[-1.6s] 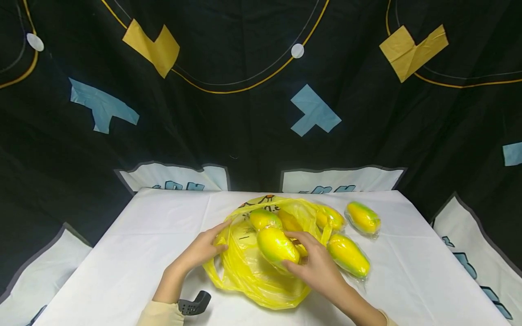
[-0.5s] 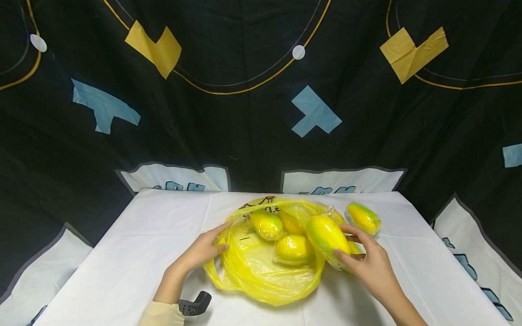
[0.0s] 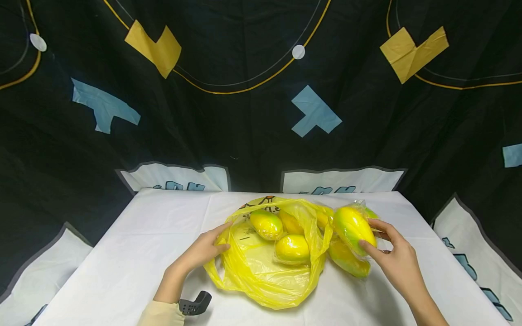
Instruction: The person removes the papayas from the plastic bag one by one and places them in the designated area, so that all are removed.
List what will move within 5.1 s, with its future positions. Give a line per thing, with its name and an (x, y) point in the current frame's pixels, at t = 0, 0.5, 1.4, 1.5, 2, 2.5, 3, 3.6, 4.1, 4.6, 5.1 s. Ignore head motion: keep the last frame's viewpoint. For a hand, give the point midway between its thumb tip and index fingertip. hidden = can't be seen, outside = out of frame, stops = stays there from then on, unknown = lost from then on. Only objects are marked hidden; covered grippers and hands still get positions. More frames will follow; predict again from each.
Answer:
wrapped yellow-green papaya: (354, 230) (371, 232) (371, 239) stops
right hand: (356, 227) (370, 229) (370, 235) (370, 235) (368, 238) (368, 240) (368, 240) (369, 238) (368, 231) (333, 225) (292, 224)

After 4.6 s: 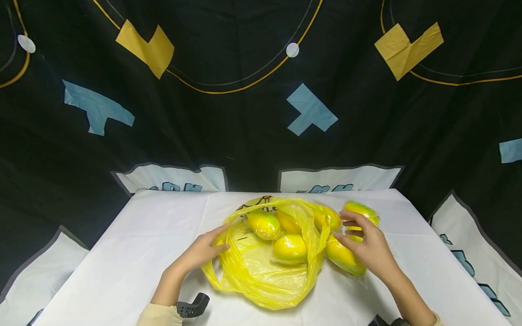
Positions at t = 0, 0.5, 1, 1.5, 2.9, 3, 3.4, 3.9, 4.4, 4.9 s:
wrapped yellow-green papaya: (264, 225) (264, 225) (264, 225) (263, 224) (260, 226) (259, 226) (256, 229) (255, 231) (261, 233) (279, 234)
right hand: (330, 224) (289, 223) (263, 223) (258, 222) (256, 225) (256, 225) (252, 228) (253, 231) (259, 232) (277, 234)

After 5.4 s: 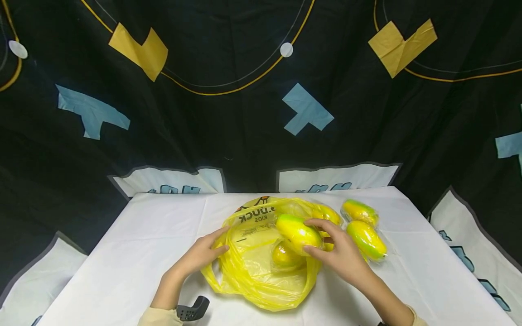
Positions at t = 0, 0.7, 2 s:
wrapped yellow-green papaya: (299, 234) (318, 231) (375, 211)
right hand: (298, 233) (319, 230) (375, 211)

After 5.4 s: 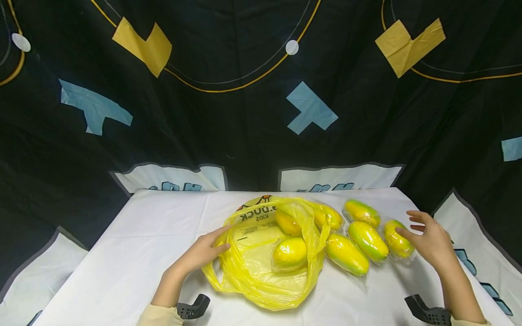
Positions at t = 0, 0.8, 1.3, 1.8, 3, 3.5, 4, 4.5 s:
wrapped yellow-green papaya: (290, 253) (290, 253) (290, 253) (290, 252) (283, 249) (279, 246) (275, 237) (287, 230)
right hand: (394, 220) (321, 225) (288, 237) (283, 246) (274, 246) (271, 244) (268, 237) (280, 230)

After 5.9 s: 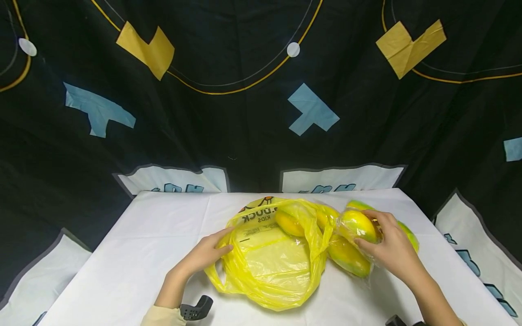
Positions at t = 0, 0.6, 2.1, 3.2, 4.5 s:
wrapped yellow-green papaya: (358, 227) (386, 242) (393, 273) (392, 273) (401, 279)
right hand: (351, 226) (379, 240) (385, 270) (382, 269) (284, 230)

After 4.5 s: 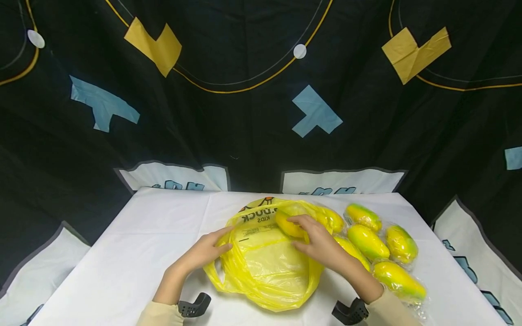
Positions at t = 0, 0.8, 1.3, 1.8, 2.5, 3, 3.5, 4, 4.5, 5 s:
wrapped yellow-green papaya: (290, 223) (286, 222) (280, 226) (278, 229) (276, 233) (281, 236) (294, 235) (312, 233) (330, 231) (349, 232)
right hand: (283, 230) (275, 226) (276, 226) (273, 230) (271, 234) (276, 239) (288, 238) (305, 237) (323, 235) (342, 233)

